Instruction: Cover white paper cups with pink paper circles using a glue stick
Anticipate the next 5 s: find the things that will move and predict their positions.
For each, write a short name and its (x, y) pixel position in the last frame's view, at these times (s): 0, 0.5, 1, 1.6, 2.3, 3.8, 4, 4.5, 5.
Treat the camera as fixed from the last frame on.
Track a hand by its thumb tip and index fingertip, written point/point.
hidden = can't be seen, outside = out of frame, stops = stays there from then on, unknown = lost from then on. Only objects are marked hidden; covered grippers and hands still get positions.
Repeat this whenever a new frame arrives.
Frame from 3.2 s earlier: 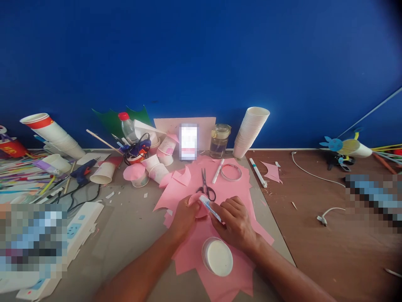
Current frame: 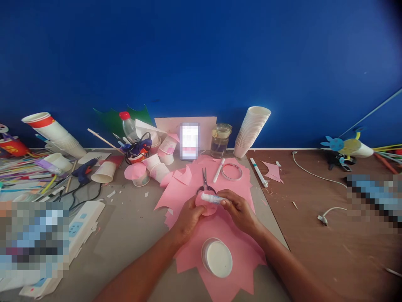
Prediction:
white and blue glue stick: (214, 200) (214, 199) (212, 204) (208, 203) (214, 199) (213, 196) (222, 197) (220, 195) (214, 206)
pink paper circle: (206, 205) (206, 207) (205, 206) (205, 206) (203, 201) (202, 200) (199, 198) (198, 198) (202, 201)
left hand: (209, 208)/(211, 202) (207, 213)/(212, 199) (208, 212)/(213, 199) (212, 210)/(212, 201) (206, 198)/(209, 199) (204, 197)/(206, 194) (198, 193)/(200, 194) (200, 194)/(201, 197) (207, 199)/(209, 198)
right hand: (221, 199)/(215, 200) (220, 202)/(215, 199) (217, 207)/(211, 200) (219, 208)/(209, 202) (221, 204)/(214, 199) (218, 201)/(212, 198) (226, 201)/(222, 191) (225, 196)/(222, 191) (215, 209)/(210, 204)

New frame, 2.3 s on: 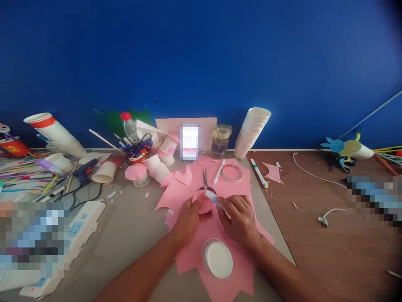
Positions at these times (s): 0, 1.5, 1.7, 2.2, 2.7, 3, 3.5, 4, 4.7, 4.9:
white and blue glue stick: (214, 200) (213, 197) (222, 198) (220, 196) (214, 207) (216, 207) (211, 207) (215, 200) (230, 186) (229, 186)
left hand: (206, 198)/(210, 200) (204, 197)/(207, 195) (199, 194)/(200, 195) (200, 194)/(201, 198) (207, 199)/(210, 198) (207, 199)/(211, 199) (205, 198)/(209, 198) (205, 198)/(207, 200) (203, 196)/(203, 203) (203, 196)/(206, 201)
right hand: (221, 205)/(215, 200) (218, 202)/(213, 199) (227, 201)/(223, 192) (225, 197)/(222, 192) (215, 209)/(210, 205) (216, 209)/(211, 204) (218, 210)/(209, 205) (219, 204)/(212, 200) (238, 187)/(233, 183) (234, 190)/(230, 185)

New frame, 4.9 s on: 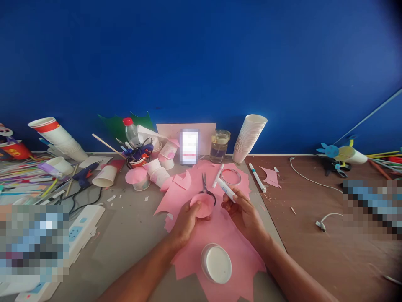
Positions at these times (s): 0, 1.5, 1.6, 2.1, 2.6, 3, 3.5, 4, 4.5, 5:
white and blue glue stick: (227, 190) (219, 208) (216, 207) (218, 200) (219, 202) (216, 204) (220, 201) (212, 205) (206, 207) (205, 207)
pink paper circle: (202, 206) (202, 211) (203, 214) (208, 213) (208, 213) (208, 213) (208, 213) (208, 213) hidden hidden
left hand: (202, 200)/(206, 205) (208, 206)/(203, 200) (209, 206)/(204, 201) (188, 194)/(185, 184) (197, 199)/(200, 191) (201, 205)/(199, 196) (200, 205)/(201, 199) (211, 212)/(213, 203) (206, 209)/(207, 206) (205, 209)/(207, 205)
right hand: (233, 194)/(229, 189) (232, 209)/(218, 206) (229, 208)/(216, 205) (229, 202)/(219, 198) (229, 205)/(219, 198) (226, 206)/(217, 200) (229, 200)/(222, 197) (224, 201)/(216, 209) (217, 210)/(216, 218) (215, 210)/(215, 217)

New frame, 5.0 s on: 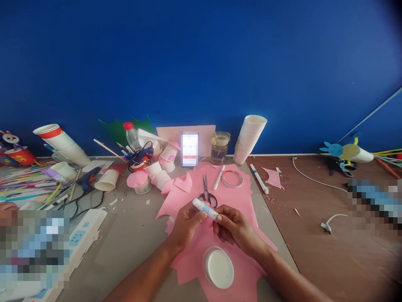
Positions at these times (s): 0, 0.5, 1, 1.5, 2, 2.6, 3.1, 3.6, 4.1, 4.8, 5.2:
white and blue glue stick: (206, 210) (208, 210) (209, 210) (209, 211) (209, 210) (208, 210) (209, 210) (208, 211) (218, 208) stops
left hand: (206, 212)/(208, 208) (207, 212)/(208, 208) (208, 213)/(210, 210) (208, 213)/(209, 210) (207, 213)/(209, 209) (208, 212)/(209, 209) (208, 213)/(209, 209) (209, 213)/(210, 211) (208, 213)/(210, 202) (207, 212)/(213, 202) (208, 217)/(215, 203)
right hand: (216, 213)/(217, 220) (214, 216)/(219, 217) (215, 215)/(216, 218) (219, 211)/(215, 224) (215, 215)/(217, 222) (215, 216)/(215, 219) (216, 215)/(214, 215) (216, 214)/(214, 215) (229, 202)/(224, 204) (230, 202)/(226, 204) (229, 204)/(224, 206)

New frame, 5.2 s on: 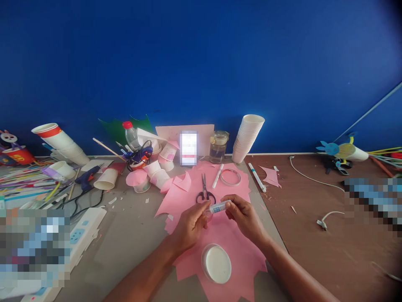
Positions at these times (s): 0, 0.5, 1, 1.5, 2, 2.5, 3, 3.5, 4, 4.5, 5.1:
white and blue glue stick: (218, 207) (217, 209) (235, 189) (229, 194) (230, 197) stops
pink paper circle: (207, 215) (207, 215) (207, 215) (209, 213) (214, 214) (225, 218) (240, 200) (239, 202) (217, 211) (206, 219) (205, 221)
short white paper cup: (217, 263) (217, 263) (217, 263) (217, 263) (217, 263) (217, 263) (217, 263) (207, 219) (210, 216) (212, 220) (214, 226)
left hand: (207, 215)/(213, 201) (208, 216)/(213, 201) (193, 199)/(194, 192) (198, 205)/(200, 208) (208, 212)/(208, 215) (209, 214)/(210, 212) outside/(230, 235) (218, 233)/(212, 209) (217, 232)/(217, 205) (219, 236)/(218, 209) (219, 236)/(218, 208)
right hand: (227, 201)/(222, 204) (226, 200)/(220, 206) (242, 187)/(239, 190) (234, 193)/(230, 191) (220, 214)/(210, 200) (222, 203)/(214, 205) (236, 193)/(230, 190) (241, 188)/(232, 189) (221, 203)/(214, 197) (210, 211)/(203, 206) (217, 215)/(210, 199)

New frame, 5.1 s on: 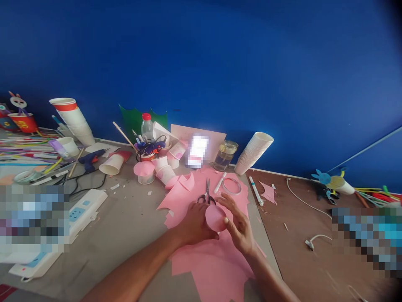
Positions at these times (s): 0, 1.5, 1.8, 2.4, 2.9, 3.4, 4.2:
right hand: (223, 216)/(217, 200) (208, 221)/(207, 205) (210, 220)/(207, 205) (210, 221)/(208, 206) (210, 221)/(208, 206) (210, 221)/(207, 207) (237, 216)/(228, 197)

